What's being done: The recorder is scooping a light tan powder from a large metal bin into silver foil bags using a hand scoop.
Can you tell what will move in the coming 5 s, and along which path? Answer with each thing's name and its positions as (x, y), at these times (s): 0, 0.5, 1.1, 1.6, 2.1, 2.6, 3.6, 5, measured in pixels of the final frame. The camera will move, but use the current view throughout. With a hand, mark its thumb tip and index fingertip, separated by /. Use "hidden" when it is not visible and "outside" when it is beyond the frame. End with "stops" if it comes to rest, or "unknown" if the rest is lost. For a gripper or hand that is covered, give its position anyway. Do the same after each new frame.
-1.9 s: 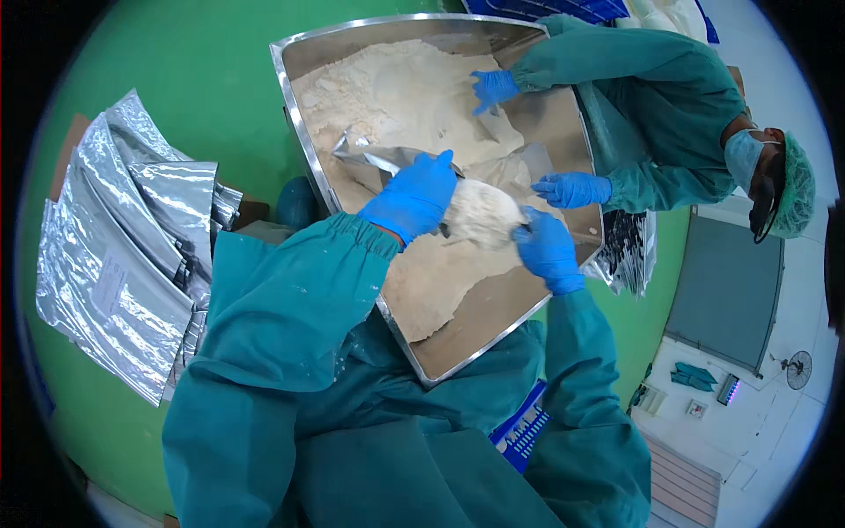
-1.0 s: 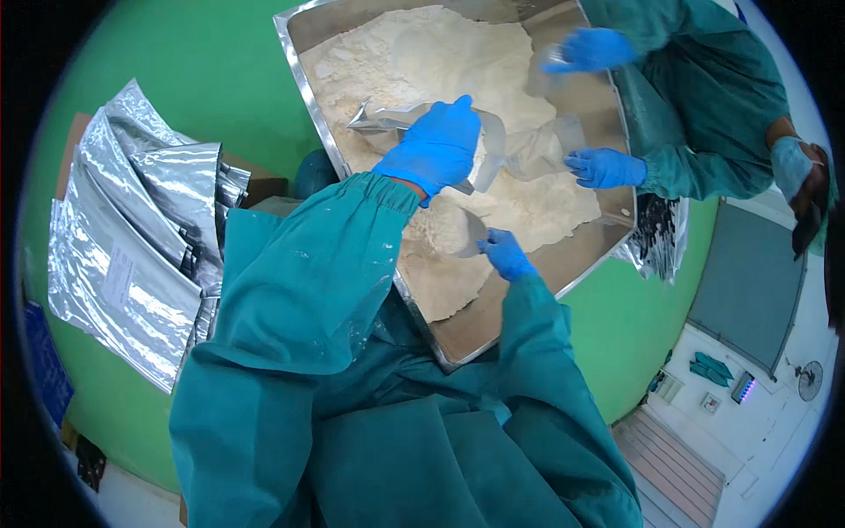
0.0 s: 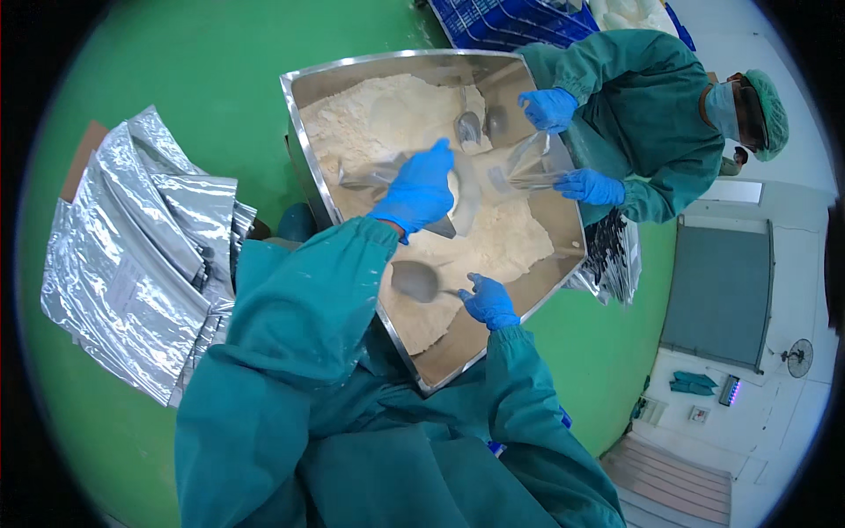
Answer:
silver foil bag: (389, 182) (443, 200) (519, 332) (633, 468) (512, 471) (490, 420) (525, 451) hidden
left hand: (440, 190)/(457, 154) (411, 168)/(431, 138) (471, 321)/(487, 310) (597, 433)/(597, 427) (491, 494)/(484, 483) (484, 404)/(480, 398) (234, 326)/(222, 296) unknown
right hand: (467, 286)/(476, 276) (485, 204)/(487, 210) (547, 298)/(546, 300) (639, 428)/(636, 420) (531, 452)/(529, 450) (504, 423)/(499, 425) (537, 385)/(533, 380) (478, 409)/(481, 407)

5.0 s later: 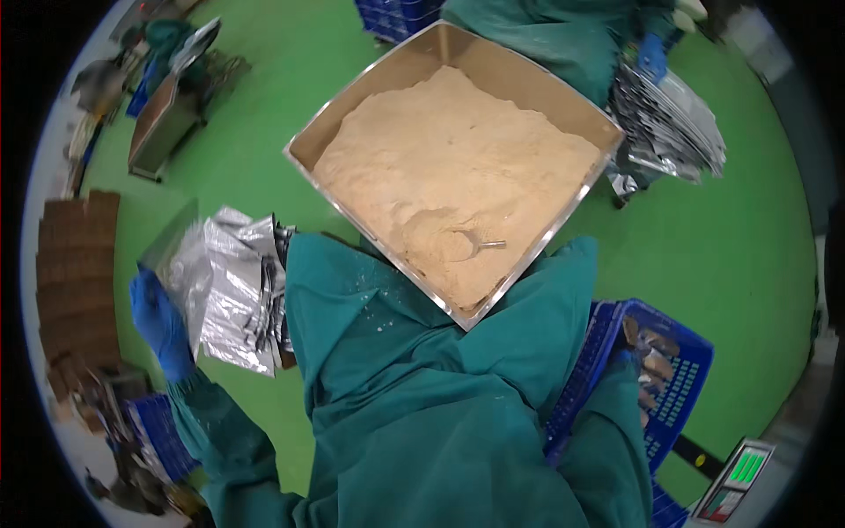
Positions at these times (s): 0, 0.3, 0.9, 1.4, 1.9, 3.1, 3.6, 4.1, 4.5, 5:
metal hand scoop: (463, 244) (463, 244) (463, 244) (488, 251) (530, 205) (415, 139) (494, 246) (470, 211) (406, 144) (479, 198)
silver foil bag: (178, 261) (275, 170) (366, 124) (355, 106) (345, 151) (368, 166) (356, 172) (363, 175) (375, 180) (367, 169)
left hand: (157, 278)/(149, 263) (262, 200)/(267, 164) (361, 134)/(353, 108) (326, 129)/(325, 99) (371, 149)/(374, 143) (401, 162)/(402, 149) (391, 156)/(392, 139) (395, 163)/(399, 146) (407, 165)/(412, 145) (388, 153)/(392, 131)
right hand: (611, 363)/(617, 361) (621, 363)/(623, 359) (552, 203)/(548, 197) (498, 259)/(506, 252) (552, 206)/(554, 203) (456, 144)/(457, 130) (508, 245)/(511, 245) (500, 214)/(493, 213) (453, 140)/(451, 128) (511, 200)/(516, 193)

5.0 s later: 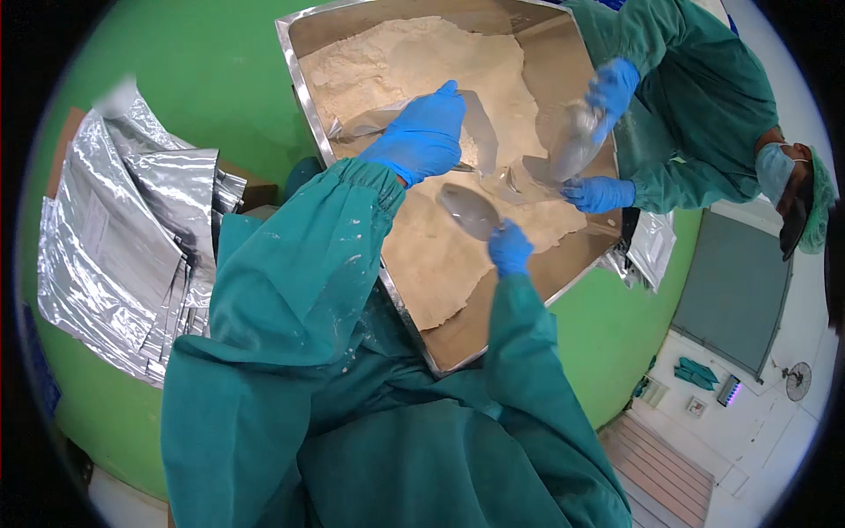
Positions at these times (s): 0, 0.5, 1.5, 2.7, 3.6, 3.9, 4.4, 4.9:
metal hand scoop: (469, 211) (478, 230) (424, 260) hidden hidden hidden hidden hidden
silver foil bag: (389, 129) (391, 125) (404, 147) (529, 321) (547, 479) (489, 418) (494, 419) (496, 424)
left hand: (440, 133)/(457, 102) (442, 142)/(461, 112) (454, 159)/(479, 128) (487, 322)/(507, 313) (524, 496)/(520, 485) (466, 433)/(464, 424) (506, 421)/(511, 410) (418, 278)/(375, 258)
right hand: (496, 231)/(500, 222) (507, 255)/(502, 249) (442, 267)/(449, 265) (570, 298)/(571, 299) (576, 458)/(574, 453) (505, 419)/(501, 419) (501, 411)/(495, 417) (553, 398)/(541, 396)

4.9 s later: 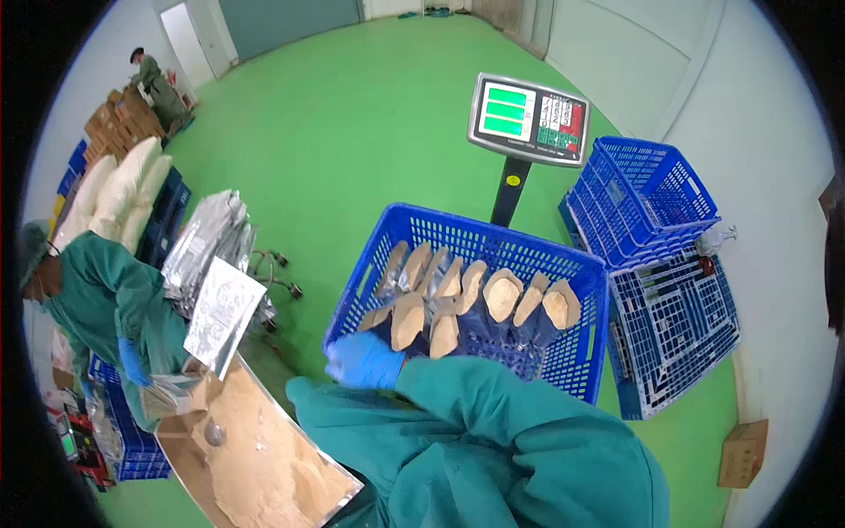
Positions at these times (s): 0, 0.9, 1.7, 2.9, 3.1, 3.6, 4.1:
metal hand scoop: hidden hidden (292, 504) (339, 432) (284, 390) (276, 423) (267, 464)
silver foil bag: hidden outside outside outside outside outside (261, 525)
left hand: outside outside outside (250, 525)/(248, 522) (259, 521)/(258, 518) (260, 512)/(250, 507) (257, 505)/(245, 500)
right hand: (333, 367)/(347, 366) (332, 521)/(330, 508) (314, 511)/(310, 501) (330, 420)/(328, 413) (279, 382)/(273, 379) (348, 450)/(345, 446) (257, 452)/(254, 452)

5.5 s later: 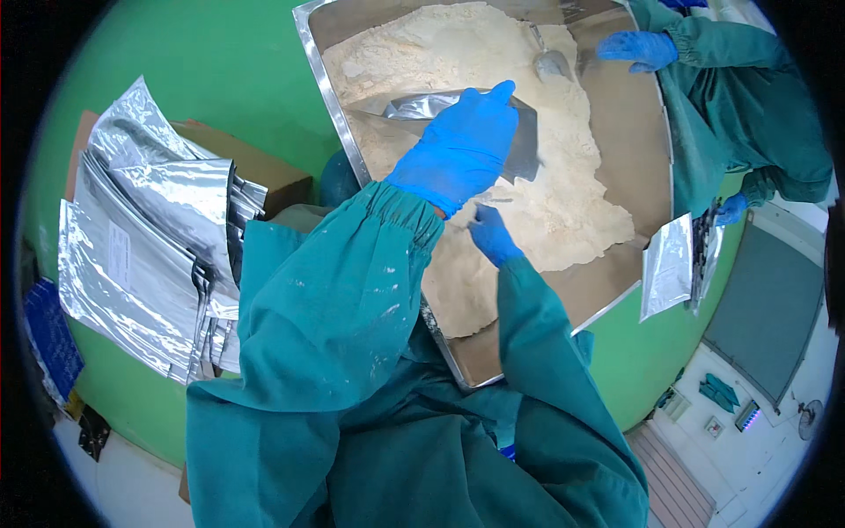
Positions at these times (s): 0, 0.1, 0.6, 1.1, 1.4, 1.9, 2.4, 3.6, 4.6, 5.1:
metal hand scoop: (458, 219) (486, 226) (553, 174) (543, 219) (459, 245) (600, 217) (586, 269) (450, 247) stops
silver foil bag: (422, 119) (415, 122) (440, 146) (443, 142) (444, 143) (447, 150) (456, 168) (563, 319) outside (499, 446)
left hand: (482, 138)/(503, 118) (486, 138)/(506, 122) (505, 159)/(516, 143) (495, 144)/(513, 114) (491, 146)/(513, 116) (496, 164)/(517, 135) (514, 168)/(537, 140) (467, 231)/(504, 215) outside (468, 438)/(466, 428)
right hand: (469, 223)/(465, 213) (506, 235)/(497, 221) (592, 193)/(596, 172) (569, 233)/(571, 220) (478, 249)/(482, 239) (633, 240)/(637, 223) (603, 282)/(609, 277) (591, 248)/(588, 253) outside (511, 438)/(507, 438)

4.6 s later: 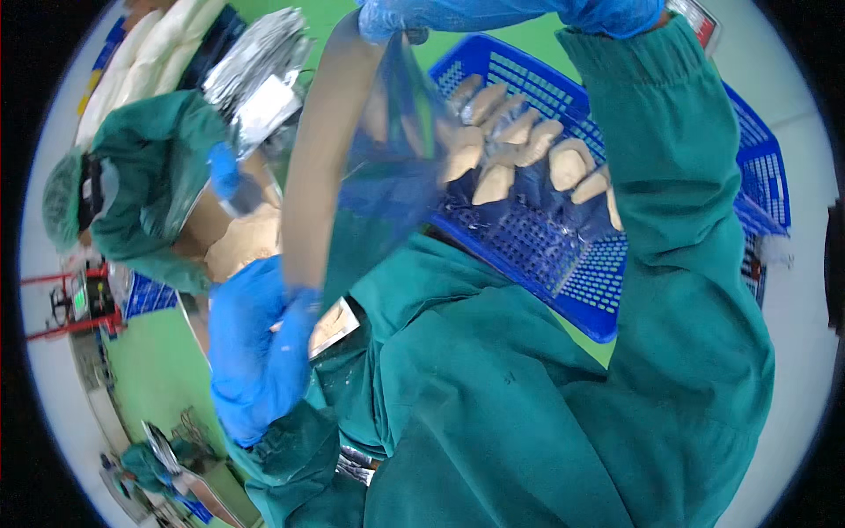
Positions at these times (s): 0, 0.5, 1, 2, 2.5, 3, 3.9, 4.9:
silver foil bag: (359, 165) (527, 195) (524, 203) (505, 200) (505, 200) (505, 200) hidden hidden
silver foil bag: hidden hidden hidden hidden hidden (233, 442) (224, 349) (221, 352)
left hand: (310, 303)/(311, 280) (519, 239)/(513, 239) (421, 193)/(407, 197) unknown
right hand: (394, 26)/(419, 20) (532, 165)/(538, 166) (534, 171)/(543, 172) (295, 313)/(295, 293) (300, 331)/(297, 311) (261, 362)/(246, 361) (301, 282)/(304, 271) (355, 266)/(341, 257)

